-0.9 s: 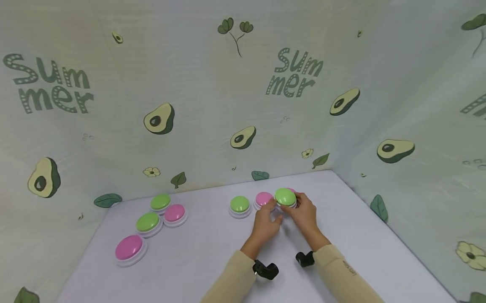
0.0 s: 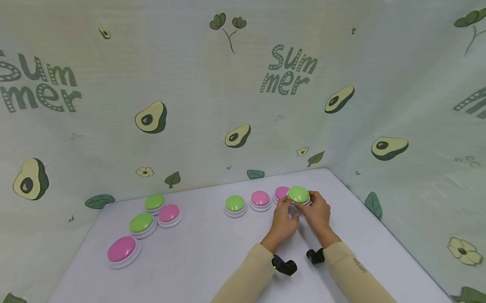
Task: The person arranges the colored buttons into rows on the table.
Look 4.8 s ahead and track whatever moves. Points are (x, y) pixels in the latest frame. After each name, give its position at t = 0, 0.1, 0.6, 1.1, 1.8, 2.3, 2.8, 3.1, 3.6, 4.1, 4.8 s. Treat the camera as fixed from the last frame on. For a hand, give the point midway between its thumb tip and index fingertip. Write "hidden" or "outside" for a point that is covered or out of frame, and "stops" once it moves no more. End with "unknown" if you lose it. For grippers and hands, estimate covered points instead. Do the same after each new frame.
green button with white base: (298, 195) (301, 195) (308, 196) stops
left hand: (297, 208) (299, 208) (307, 209) (309, 211) (310, 213) (311, 214) (314, 217) (313, 220) (305, 221) (268, 226) (175, 233)
right hand: (307, 201) (308, 200) (316, 201) (317, 202) (319, 202) (317, 201) (316, 201) (316, 201) (314, 209) (279, 207) (195, 240)

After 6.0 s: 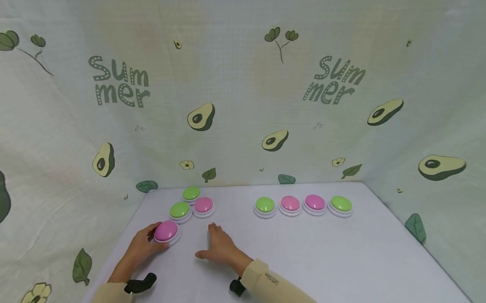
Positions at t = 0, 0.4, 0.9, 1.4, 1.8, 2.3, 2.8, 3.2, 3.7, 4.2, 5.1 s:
magenta button with white base: (166, 231) (179, 235) (189, 238) (198, 234) (225, 226) (256, 226) (269, 227) stops
left hand: (163, 237) (175, 242) (182, 245) (192, 240) (219, 232) (253, 230) (266, 231) (267, 232) (266, 233) (265, 232) (248, 237)
right hand: (203, 242) (199, 242) (195, 244) (201, 238) (228, 229) (261, 229) (275, 232) (276, 233) (276, 233) (275, 233) (269, 222)

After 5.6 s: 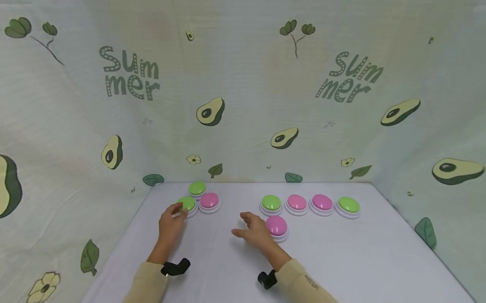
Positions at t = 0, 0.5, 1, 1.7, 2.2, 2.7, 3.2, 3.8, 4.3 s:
green button with white base: (187, 205) (187, 205) (187, 208) (193, 216) (200, 220) (211, 219) (233, 213) (269, 208) (296, 212)
left hand: (183, 210) (174, 206) (181, 208) (187, 220) (194, 225) (204, 224) (226, 217) (263, 213) (290, 216)
right hand: (237, 226) (209, 232) (203, 227) (203, 224) (205, 225) (215, 224) (237, 217) (274, 212) (302, 216)

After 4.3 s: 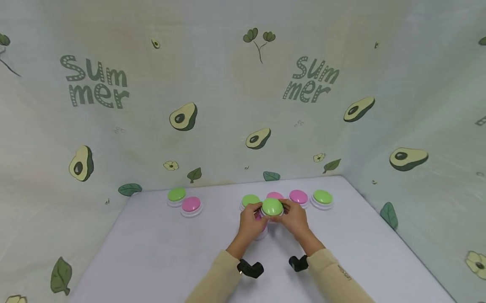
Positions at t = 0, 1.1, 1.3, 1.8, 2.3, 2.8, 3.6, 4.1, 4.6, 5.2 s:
green button with white base: (272, 208) (283, 217) stops
left hand: (266, 213) (282, 226) (282, 227) (283, 231) (283, 234) (284, 238) (220, 213) (191, 207) (186, 208) (194, 215)
right hand: (278, 212) (289, 222) (289, 222) (288, 222) (288, 223) (289, 220) (246, 207) (214, 216) (204, 218) (206, 215)

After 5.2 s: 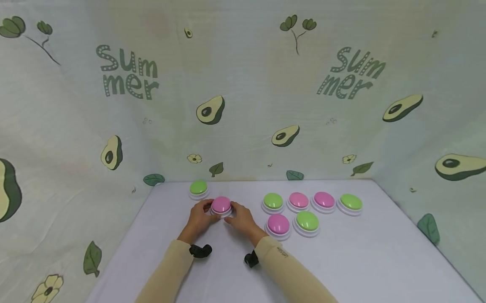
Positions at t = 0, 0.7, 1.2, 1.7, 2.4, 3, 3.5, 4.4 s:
pink button with white base: (221, 205) (224, 211) (226, 212) (241, 210) (288, 204) (329, 209) (340, 218) (338, 221)
left hand: (215, 211) (218, 216) (220, 218) (234, 216) (282, 211) (325, 222) (343, 235) (341, 240)
right hand: (228, 213) (229, 214) (231, 216) (247, 213) (296, 208) (337, 214) (347, 221) (344, 225)

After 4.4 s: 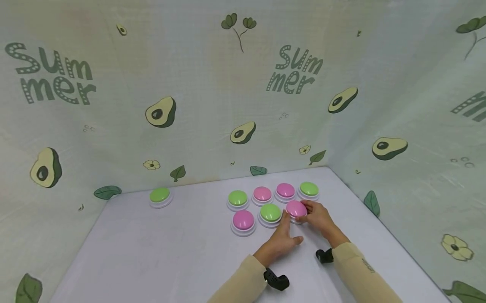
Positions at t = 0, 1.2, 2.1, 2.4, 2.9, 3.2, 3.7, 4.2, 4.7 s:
green button with white base: (159, 196) (159, 196) (159, 196) (159, 196) (159, 196) (158, 194) (159, 195) (167, 202) (176, 211)
left hand: (299, 227) (298, 228) (247, 250) (206, 226) (158, 201) (152, 197) (157, 199) (163, 205) (169, 215)
right hand: (302, 213) (302, 213) (268, 201) (224, 211) (190, 227) (188, 229) (187, 223) (185, 219) (184, 217)

